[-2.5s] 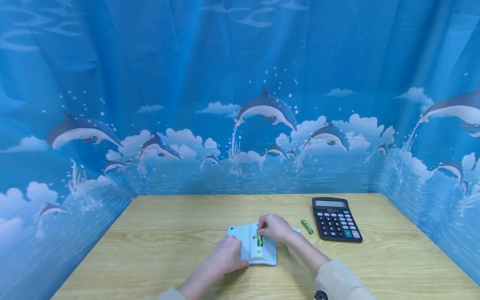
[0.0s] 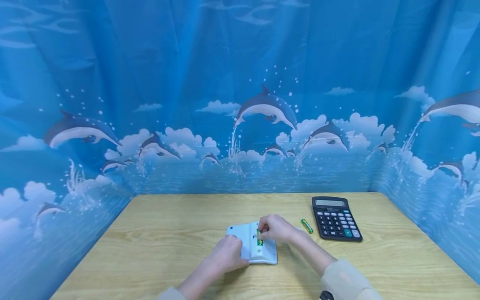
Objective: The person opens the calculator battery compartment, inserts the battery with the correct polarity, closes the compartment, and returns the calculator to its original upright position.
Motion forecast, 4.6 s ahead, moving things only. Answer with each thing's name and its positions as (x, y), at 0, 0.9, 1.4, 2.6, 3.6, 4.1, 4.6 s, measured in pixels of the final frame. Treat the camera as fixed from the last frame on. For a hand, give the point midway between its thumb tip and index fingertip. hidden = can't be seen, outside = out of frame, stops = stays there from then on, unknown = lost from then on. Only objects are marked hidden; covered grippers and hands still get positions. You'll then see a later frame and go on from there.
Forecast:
right hand: (258, 236) (258, 237) (260, 235) (290, 228) (287, 230) (284, 233) (283, 235)

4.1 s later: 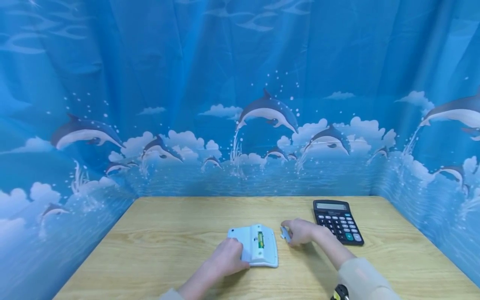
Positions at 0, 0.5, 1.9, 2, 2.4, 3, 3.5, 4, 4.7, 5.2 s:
light blue battery cover: (286, 234) (285, 236) (269, 233) (267, 234) (262, 236) stops
right hand: (285, 236) (284, 238) (267, 234) (265, 236) (261, 238) stops

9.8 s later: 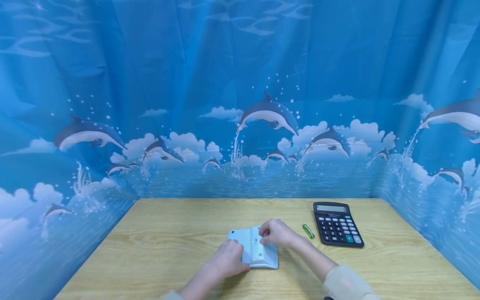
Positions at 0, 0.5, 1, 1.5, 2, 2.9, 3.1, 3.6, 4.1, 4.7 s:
light blue calculator: (253, 248) (253, 247) (253, 248) (253, 247) (253, 247) (253, 242) (252, 240) (252, 238) (251, 233) (248, 222)
left hand: (243, 265) (242, 267) (241, 265) (244, 262) (243, 262) (236, 252) (232, 248) (230, 243) (229, 239) (228, 230)
right hand: (259, 241) (264, 235) (269, 233) (271, 231) (272, 233) (275, 239) (274, 238) (274, 237) (270, 232) (269, 221)

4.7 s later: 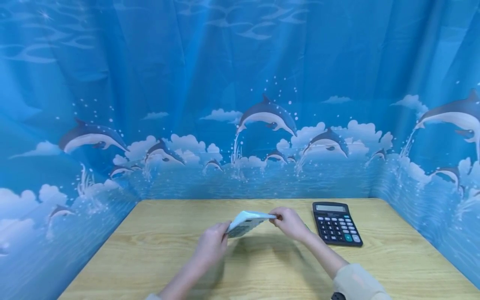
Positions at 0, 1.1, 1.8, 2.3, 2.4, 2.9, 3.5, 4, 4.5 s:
light blue calculator: (248, 222) (290, 226) (335, 257) (355, 274) (356, 274) (360, 279) (361, 278) (356, 272) (356, 272)
left hand: (228, 229) (272, 235) (320, 268) (341, 289) (343, 291) (343, 294) (343, 292) (330, 253) (326, 238)
right hand: (269, 220) (308, 213) (348, 239) (364, 253) (365, 255) (369, 257) (369, 255) (359, 229) (350, 203)

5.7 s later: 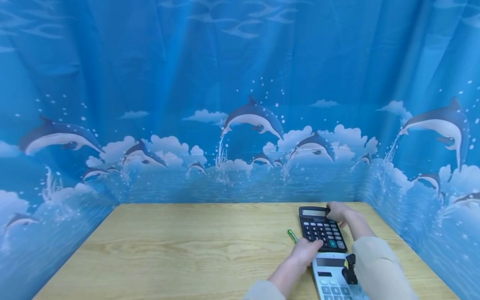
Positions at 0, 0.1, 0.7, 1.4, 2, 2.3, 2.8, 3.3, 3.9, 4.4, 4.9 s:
black calculator: (322, 229) (322, 229) (318, 228) (319, 228) (315, 220) (304, 218) (285, 218) (269, 218) (249, 218) (238, 225) (232, 229)
left hand: (317, 244) (315, 243) (308, 238) (308, 235) (299, 227) (284, 224) (260, 222) (244, 220) (224, 214) (214, 222) (207, 225)
right hand: (329, 211) (329, 211) (332, 215) (333, 214) (332, 205) (324, 206) (307, 209) (290, 215) (273, 217) (265, 229) (255, 237)

